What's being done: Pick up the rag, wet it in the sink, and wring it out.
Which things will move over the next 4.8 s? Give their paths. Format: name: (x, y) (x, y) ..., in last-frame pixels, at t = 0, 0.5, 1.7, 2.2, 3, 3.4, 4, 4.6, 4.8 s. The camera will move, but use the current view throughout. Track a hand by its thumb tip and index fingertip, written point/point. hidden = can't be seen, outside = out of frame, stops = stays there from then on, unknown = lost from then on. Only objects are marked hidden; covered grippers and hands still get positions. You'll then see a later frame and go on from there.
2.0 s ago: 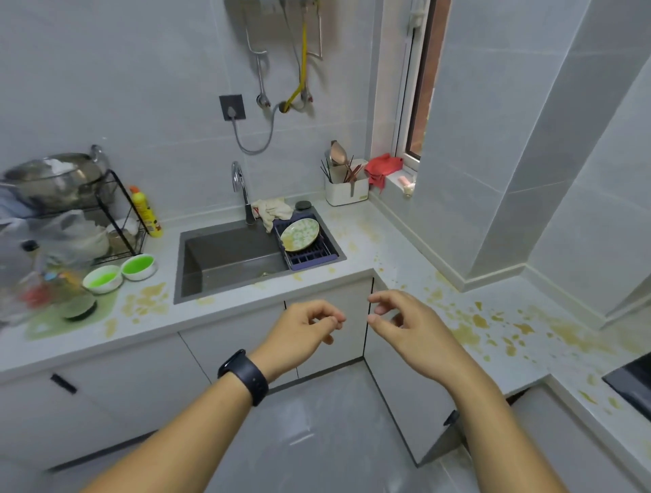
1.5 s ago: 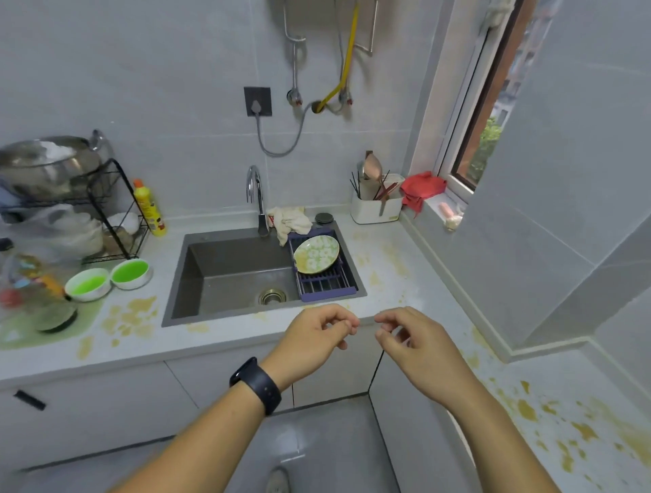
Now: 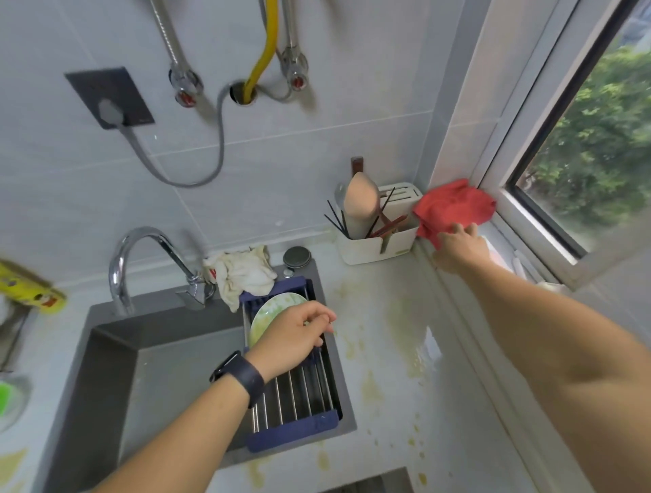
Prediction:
red rag: (452, 208) (441, 212) (295, 351) (141, 318) (171, 343) (95, 403) (86, 399) (70, 379) (76, 409)
left hand: (323, 315)/(336, 318) (324, 306)/(335, 308) (179, 321)/(195, 321) (74, 365)/(59, 306) (135, 422)/(137, 416) (52, 426)/(56, 402) outside (40, 423)/(37, 417) (42, 454)/(29, 456)
right hand: (436, 245)/(440, 242) (465, 216)/(460, 215) (257, 193)/(220, 198) (39, 248)/outside (147, 261)/(103, 251) (69, 490)/(83, 408) (55, 436)/(43, 386) (78, 424)/(35, 361) (69, 412)/(21, 384)

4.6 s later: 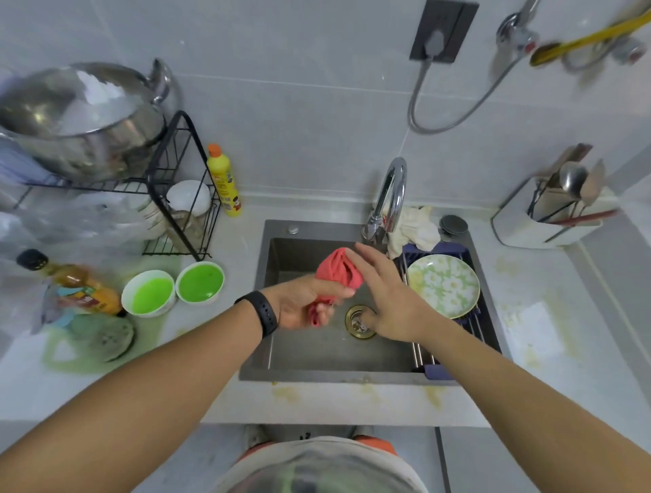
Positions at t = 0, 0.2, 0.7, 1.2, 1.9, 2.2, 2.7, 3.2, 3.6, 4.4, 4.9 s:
red rag: (338, 272) (349, 299) (355, 288) (360, 280) (325, 267) (304, 269) (325, 292) (357, 351) (336, 389) (260, 377) (297, 348)
left hand: (355, 298)/(347, 294) (370, 323)/(360, 321) (347, 283)/(341, 283) (362, 270)/(348, 267) (317, 258)/(312, 254) (280, 261)/(277, 254) (327, 314)/(341, 290) (336, 319)/(334, 323) (287, 330)/(284, 345) (204, 368)/(189, 371) (197, 306)/(180, 317)
right hand: (365, 309)/(350, 248) (349, 298)/(331, 264) (359, 311)/(363, 306) (359, 308)/(360, 300) (331, 275)/(337, 252) (330, 246)/(323, 249) (324, 247)/(331, 249) (412, 286)/(413, 310) (374, 343)/(376, 364) (330, 320)/(335, 330) (393, 295)/(416, 325)

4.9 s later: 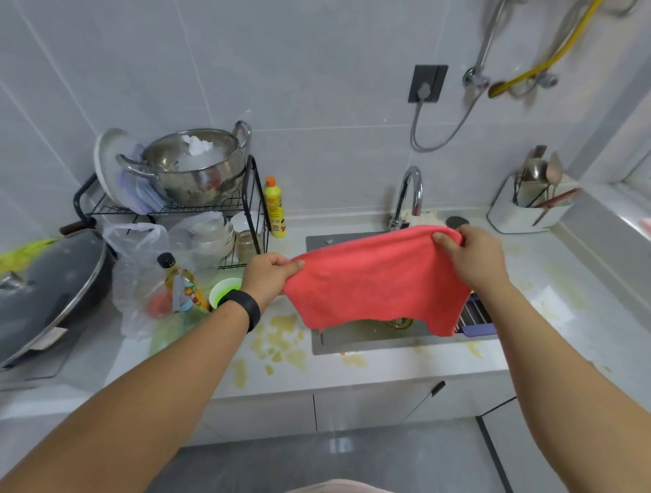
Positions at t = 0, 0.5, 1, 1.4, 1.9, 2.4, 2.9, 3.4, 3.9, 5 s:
red rag: (378, 280) (366, 290) (364, 297) (357, 294) (360, 323) (354, 327) (384, 301) (369, 282) (356, 310) (362, 275)
left hand: (303, 263)/(293, 271) (296, 233)/(299, 242) (287, 264)/(288, 271) (337, 245)/(335, 254) (354, 265)/(357, 260) (353, 262)/(349, 255) (341, 291)/(334, 290) (345, 267)/(345, 264) (348, 275)/(352, 271) (323, 260)/(318, 258)
right hand: (437, 232)/(456, 251) (427, 247)/(426, 237) (429, 240)/(432, 238) (372, 242)/(371, 241) (357, 265)/(350, 257) (359, 276)/(356, 266) (399, 247)/(393, 249) (430, 217)/(423, 223) (395, 266)/(377, 299) (408, 253)/(410, 235)

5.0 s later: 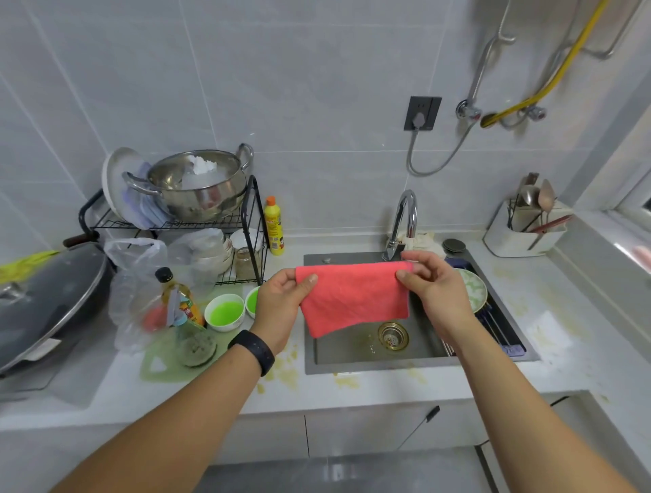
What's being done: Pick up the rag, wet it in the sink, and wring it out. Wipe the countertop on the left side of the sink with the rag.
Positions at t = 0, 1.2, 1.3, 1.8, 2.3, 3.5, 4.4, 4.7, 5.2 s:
red rag: (353, 296) (281, 376) (280, 373) (278, 375) (276, 367) (270, 371) (265, 375) (267, 386) (264, 372)
left hand: (315, 279)/(311, 278) (243, 373)/(242, 361) (236, 381)/(236, 367) (154, 394)/(129, 421) (167, 391)/(133, 422) (169, 391)/(134, 418) stops
right hand: (397, 275)/(400, 257) (316, 342)/(315, 341) (315, 341)/(319, 332) (272, 354)/(293, 340) (259, 362)/(269, 334) (256, 388)/(234, 367) (253, 388)/(232, 367) (252, 398)/(235, 374) (249, 381)/(238, 351)

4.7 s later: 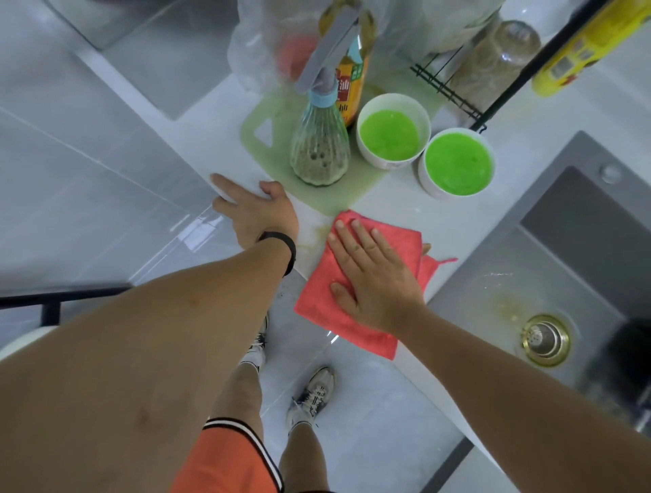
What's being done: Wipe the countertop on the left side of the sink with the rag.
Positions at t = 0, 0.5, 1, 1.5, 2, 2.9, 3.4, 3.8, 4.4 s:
red rag: (363, 283) (373, 263) (399, 281) (396, 285) (346, 270) (357, 282) (356, 283) (400, 322) (472, 395)
left hand: (261, 184)/(213, 178) (260, 184)/(212, 179) (260, 183)/(213, 179) (259, 184)/(211, 180) (260, 186)/(216, 178) (260, 185)/(215, 177) (261, 189)/(215, 181) (303, 225)/(282, 195) (413, 288)/(425, 259)
right hand: (337, 279)/(339, 232) (349, 255)/(364, 205) (377, 270)/(398, 227) (373, 272)/(387, 228) (307, 269)/(305, 225) (332, 270)/(348, 226) (331, 273)/(353, 235) (370, 319)/(390, 280) (438, 387)/(466, 349)

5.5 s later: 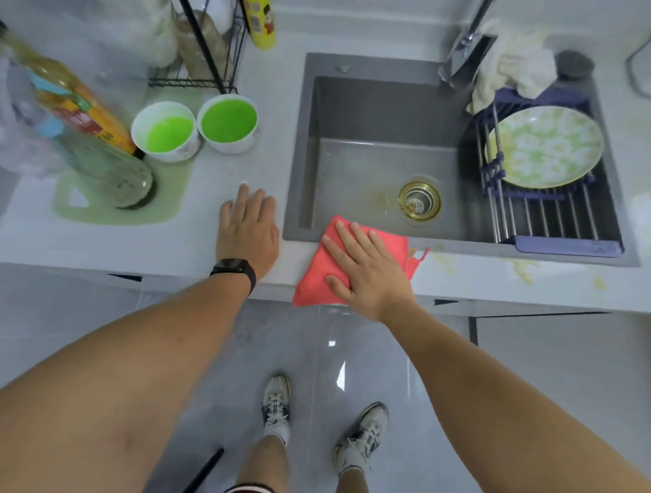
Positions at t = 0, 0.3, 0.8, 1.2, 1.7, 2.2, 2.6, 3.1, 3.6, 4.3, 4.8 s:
red rag: (356, 264) (414, 272) (468, 276) (455, 273) (443, 272) (451, 268) (444, 274) (452, 272) (472, 275) (481, 271) (471, 265)
left hand: (266, 227)/(265, 207) (358, 226)/(361, 211) (391, 232)/(385, 242) (389, 233)/(382, 243) (392, 231)/(381, 242) (393, 231)/(385, 243) stops
right hand: (331, 275)/(331, 237) (390, 281)/(393, 241) (443, 282)/(447, 244) (431, 263)/(436, 228) (418, 234)/(428, 246) (430, 271)/(435, 238) (428, 234)/(435, 246) (436, 255)/(434, 226) (455, 254)/(450, 231) (459, 271)/(460, 235) (458, 226)/(466, 246)

